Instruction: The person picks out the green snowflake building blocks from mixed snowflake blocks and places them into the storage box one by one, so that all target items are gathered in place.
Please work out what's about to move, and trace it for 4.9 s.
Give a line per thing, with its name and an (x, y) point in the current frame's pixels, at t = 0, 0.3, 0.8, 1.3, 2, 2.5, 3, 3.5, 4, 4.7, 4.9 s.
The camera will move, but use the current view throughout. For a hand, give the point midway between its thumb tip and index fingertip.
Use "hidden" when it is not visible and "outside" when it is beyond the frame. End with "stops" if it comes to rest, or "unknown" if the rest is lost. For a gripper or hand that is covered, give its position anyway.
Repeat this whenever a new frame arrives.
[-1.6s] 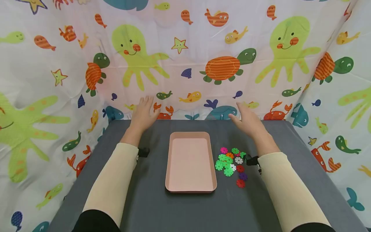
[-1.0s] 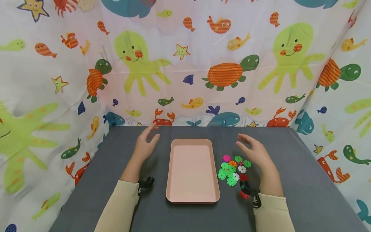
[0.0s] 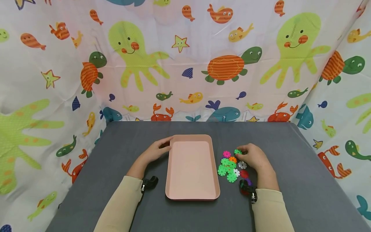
green snowflake block: (238, 152) (235, 145) (211, 146) (190, 162) (175, 190) (173, 194) stops
right hand: (237, 152) (234, 144) (211, 147) (189, 164) (177, 191) (175, 191) (183, 171) (205, 152) (237, 142) (248, 159) (250, 158)

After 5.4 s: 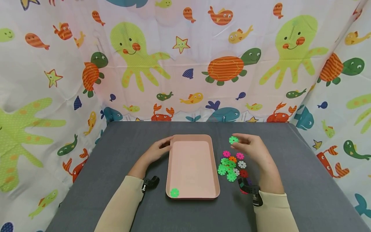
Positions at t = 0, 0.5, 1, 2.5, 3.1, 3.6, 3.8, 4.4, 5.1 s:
green snowflake block: (234, 140) (203, 146) (180, 164) (175, 182) stops
green snowflake block: (225, 162) (225, 162) (225, 162) (225, 162) (225, 162) (224, 161) (224, 159) (211, 144) (180, 156)
right hand: (233, 139) (205, 146) (182, 163) (197, 155) (223, 157) (226, 161) (226, 158) (213, 143) (183, 154)

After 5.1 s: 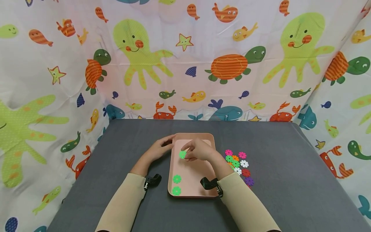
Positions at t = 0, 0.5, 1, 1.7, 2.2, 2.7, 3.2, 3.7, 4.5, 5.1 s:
green snowflake block: (183, 155) (178, 168) (177, 171) stops
green snowflake block: (229, 159) (229, 159) (229, 159) (229, 159) (229, 159) (229, 156) (224, 145) (201, 135) (179, 160) (178, 164)
right hand: (185, 153) (180, 167) (180, 170) (192, 155) (228, 152) (229, 157) (225, 143) (203, 135) (181, 159) (186, 154)

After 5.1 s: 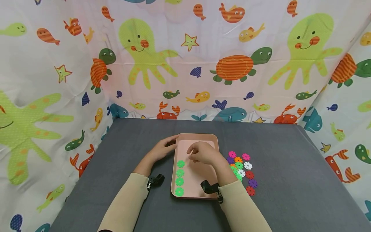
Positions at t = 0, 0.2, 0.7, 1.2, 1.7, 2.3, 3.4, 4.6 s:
green snowflake block: (239, 166) (239, 166) (239, 166) (239, 164) (233, 147) (195, 140) (181, 157) (181, 157)
right hand: (190, 155) (203, 151) (236, 157) (241, 165) (233, 146) (197, 140) (188, 151) (235, 170)

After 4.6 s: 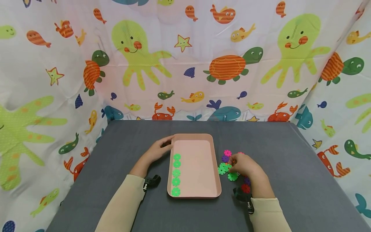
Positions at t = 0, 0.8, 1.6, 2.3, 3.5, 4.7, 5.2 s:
green snowflake block: (230, 168) (210, 157) (187, 190) stops
green snowflake block: (224, 167) (224, 167) (224, 167) (224, 167) (217, 154) (186, 181) (186, 181)
right hand: (230, 168) (209, 156) (188, 190) (217, 157) (219, 151) (197, 166) (221, 165)

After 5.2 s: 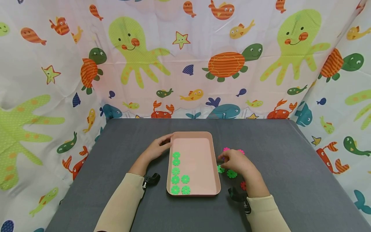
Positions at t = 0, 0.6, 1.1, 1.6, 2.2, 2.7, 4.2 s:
green snowflake block: (221, 169) (222, 164) (206, 151) (188, 167) stops
green snowflake block: (232, 173) (232, 173) (232, 173) (232, 173) (232, 173) (232, 173) (199, 147)
right hand: (220, 163) (224, 163) (207, 151) (189, 166) (189, 166) (220, 159) (200, 146)

